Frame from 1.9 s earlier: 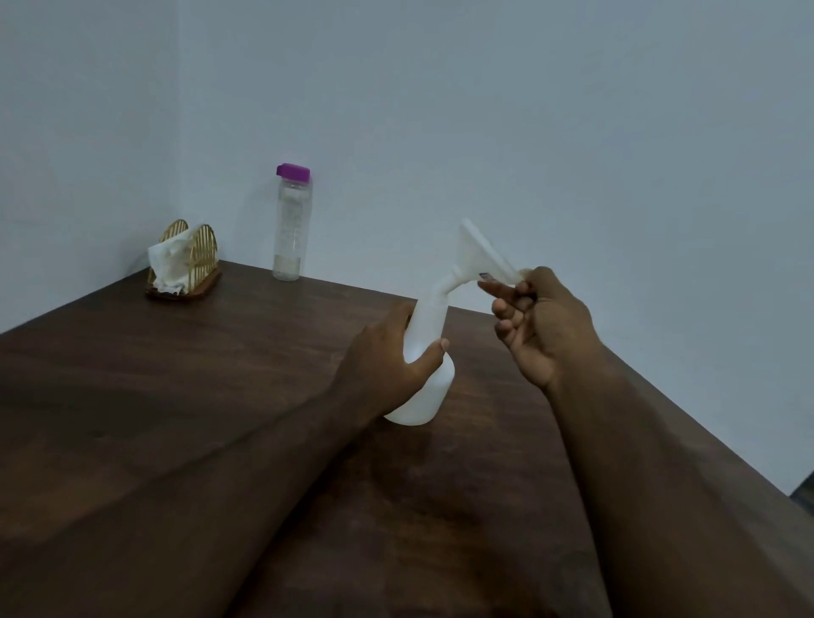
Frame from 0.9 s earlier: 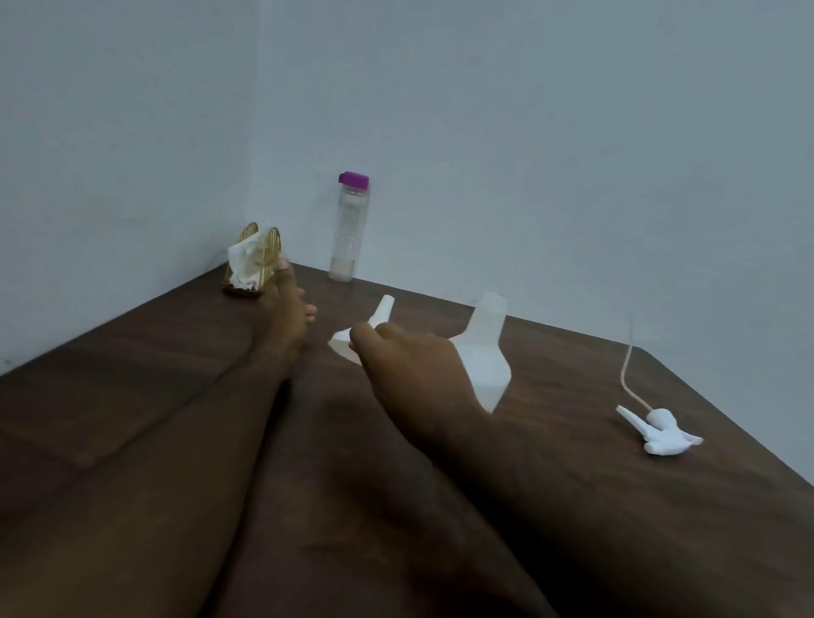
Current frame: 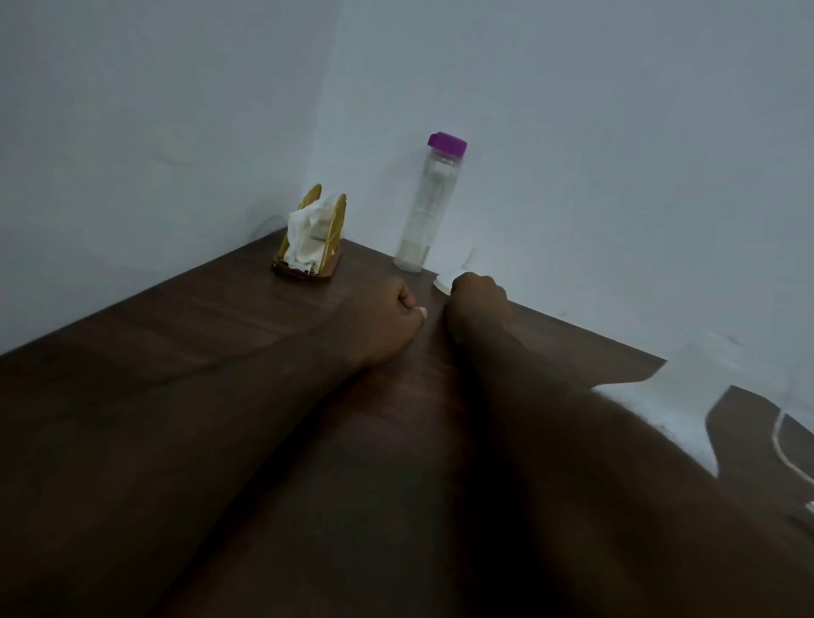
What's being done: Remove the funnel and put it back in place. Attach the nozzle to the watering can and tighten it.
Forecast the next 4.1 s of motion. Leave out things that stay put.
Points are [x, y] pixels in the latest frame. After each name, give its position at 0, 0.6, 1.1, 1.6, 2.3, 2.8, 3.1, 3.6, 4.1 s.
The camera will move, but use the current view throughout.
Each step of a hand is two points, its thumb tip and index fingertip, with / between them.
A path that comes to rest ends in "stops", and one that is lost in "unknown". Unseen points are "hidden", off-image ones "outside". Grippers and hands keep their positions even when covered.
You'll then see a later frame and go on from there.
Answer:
white plastic funnel: [455, 274] [456, 272] [461, 273] [471, 283] stops
white trigger spray nozzle with tube: [809, 506] [809, 506] [809, 506] [809, 506] [809, 506] outside outside [766, 415] [733, 398]
left hand: [423, 305]/[413, 309] [427, 307]/[416, 297] [416, 309]/[410, 289] [517, 406]/[493, 405] outside outside outside outside outside
right hand: [462, 300]/[453, 303] [457, 298]/[457, 293] [456, 300]/[460, 297] [506, 452]/[502, 433] outside [810, 486]/outside outside outside [813, 486]/outside

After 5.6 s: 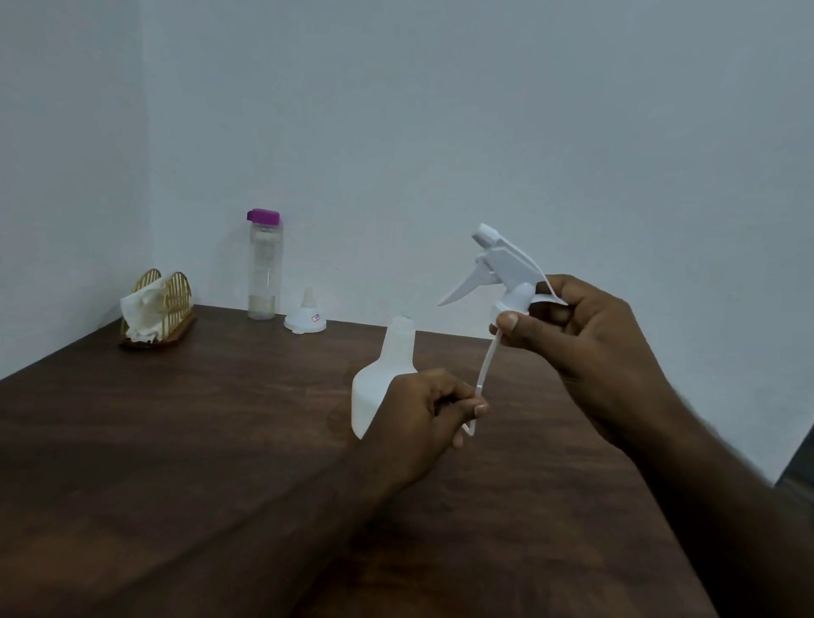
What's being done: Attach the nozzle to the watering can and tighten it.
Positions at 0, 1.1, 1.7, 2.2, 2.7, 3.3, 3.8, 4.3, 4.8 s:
translucent white spray bottle body: [382, 381] [382, 381] [382, 381] [404, 391] [404, 390] [405, 389] [405, 388] [406, 394] [403, 406]
white trigger spray nozzle with tube: [509, 270] [507, 229] [530, 168] [497, 136] [480, 186] [469, 181] [412, 209] [387, 281] [399, 289]
left hand: [481, 397]/[479, 402] [471, 382]/[480, 386] [457, 351]/[441, 336] [406, 371]/[387, 320] [408, 371]/[389, 316] [413, 367]/[402, 306] [413, 365]/[393, 309] [405, 360]/[387, 321] [403, 361]/[388, 310]
right hand: [501, 318]/[505, 293] [498, 245]/[518, 263] [522, 181]/[539, 205] [492, 111]/[503, 132] [483, 157]/[502, 173] [472, 158]/[482, 174] [419, 211]/[428, 218] [389, 292]/[399, 286] [396, 304]/[401, 315]

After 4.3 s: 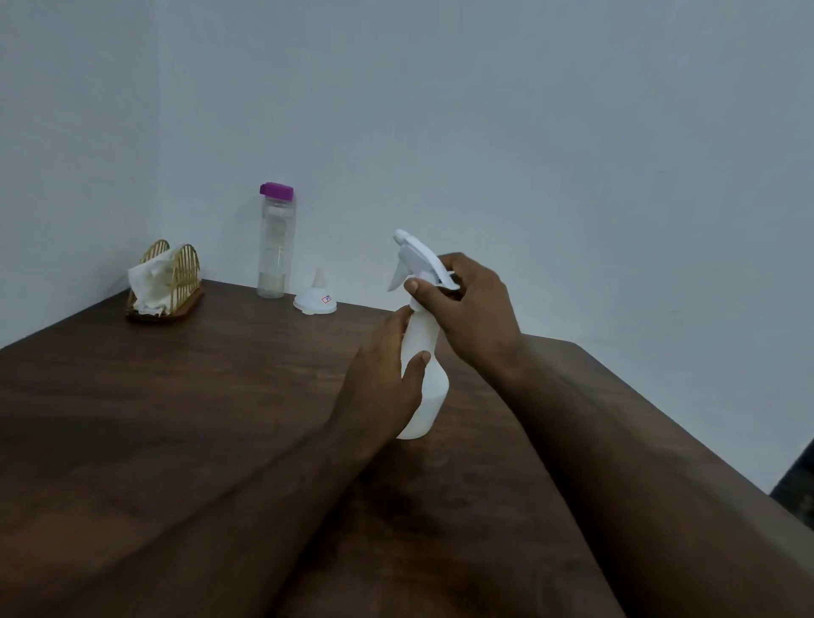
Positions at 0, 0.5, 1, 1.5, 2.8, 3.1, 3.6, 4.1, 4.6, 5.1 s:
translucent white spray bottle body: [426, 382] [427, 396] [437, 398] [439, 396] [429, 405] [437, 395] [430, 400] [425, 394] [429, 398] [439, 397]
white trigger spray nozzle with tube: [421, 261] [431, 269] [432, 274] [417, 275] [424, 275] [422, 275] [425, 279] [436, 283] [444, 280] [451, 281]
left hand: [425, 347]/[408, 305] [424, 348]/[410, 293] [442, 355]/[375, 282] [444, 348]/[387, 275] [434, 343]/[393, 284] [445, 356]/[391, 288] [442, 362]/[440, 339] [451, 378]/[443, 354] [450, 382]/[433, 368] [451, 398]/[441, 345]
right hand: [414, 275]/[424, 269] [420, 288]/[423, 300] [413, 293]/[415, 301] [414, 298]/[405, 312] [413, 312]/[421, 305] [440, 301]/[412, 302] [405, 313]/[417, 308] [427, 315]/[408, 318] [437, 306]/[410, 308] [420, 309]/[422, 337]

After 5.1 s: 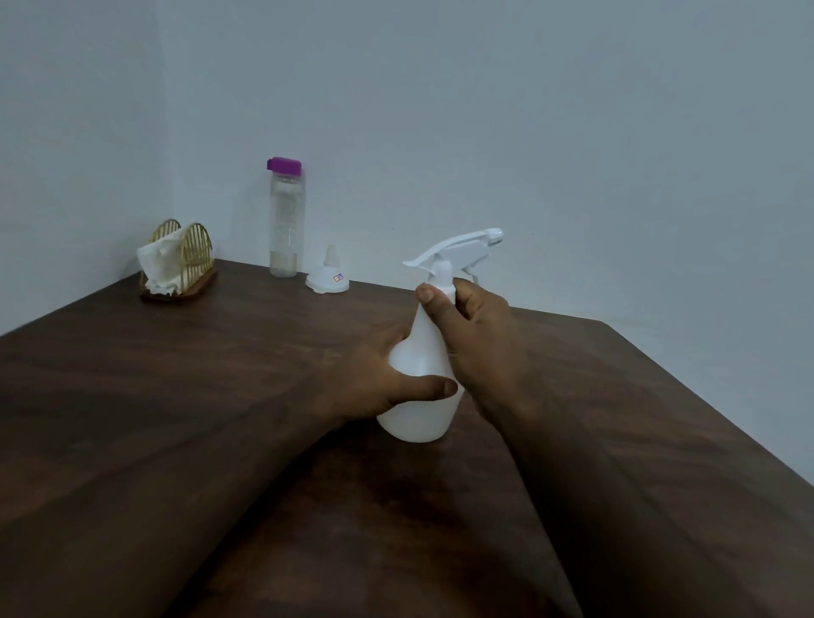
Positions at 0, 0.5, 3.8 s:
white trigger spray nozzle with tube: [454, 254] [462, 251] [435, 252]
left hand: [455, 379]/[446, 323] [449, 403]/[445, 344] unknown
right hand: [420, 284]/[424, 314] [435, 282]/[420, 290] [421, 292]/[439, 286]

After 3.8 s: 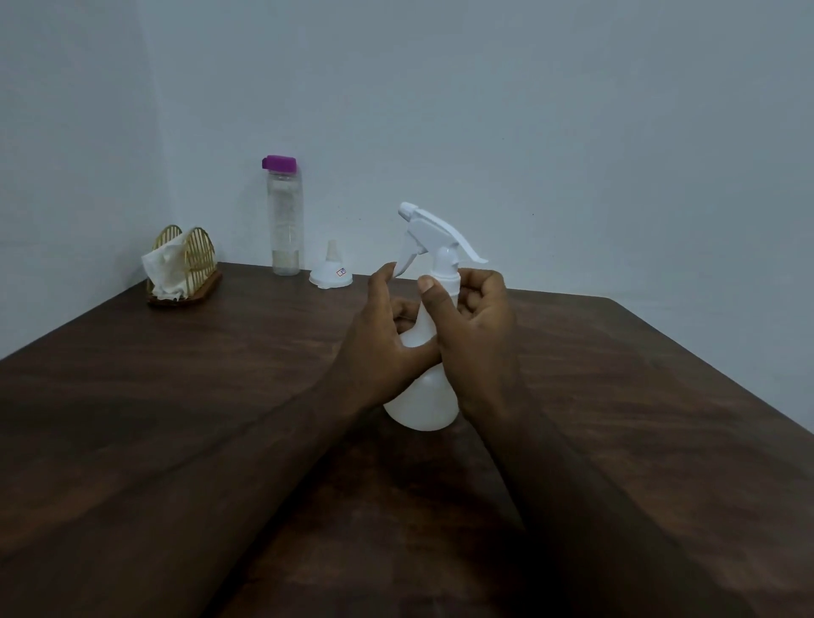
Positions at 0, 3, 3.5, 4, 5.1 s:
translucent white spray bottle body: hidden [446, 378] [454, 391] [499, 465] outside
white trigger spray nozzle with tube: [436, 237] [462, 250] [468, 256] [535, 296] outside
right hand: [425, 278]/[443, 271] [417, 287]/[424, 309] [437, 293]/[428, 310] [469, 339]/[489, 351] outside

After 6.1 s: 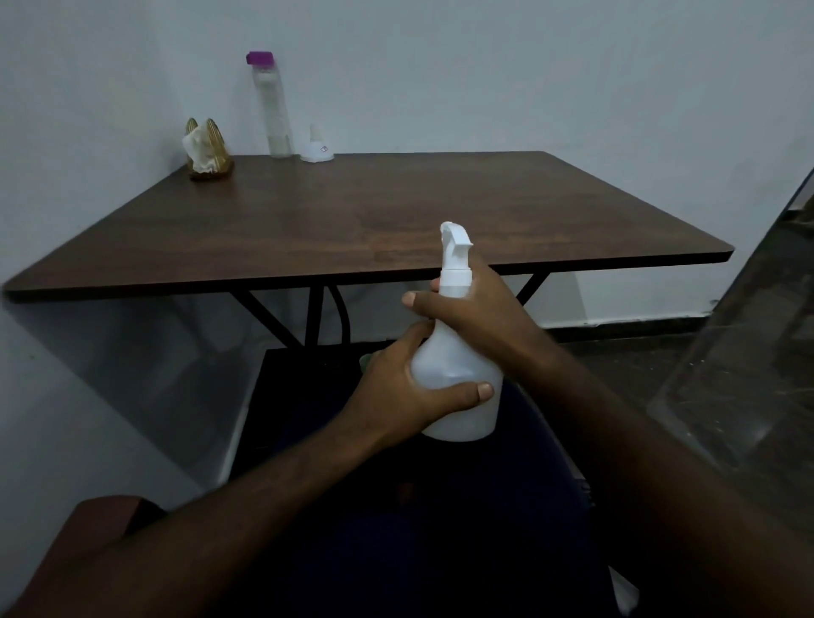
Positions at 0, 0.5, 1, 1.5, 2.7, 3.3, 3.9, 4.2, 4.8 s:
right hand: [404, 293]/[431, 267] [415, 301]/[435, 287] [427, 297]/[445, 311] [419, 295]/[443, 310] [422, 280]/[444, 306] [420, 283]/[442, 304] [421, 290]/[436, 305] [418, 289]/[434, 309] [425, 301]/[438, 308]

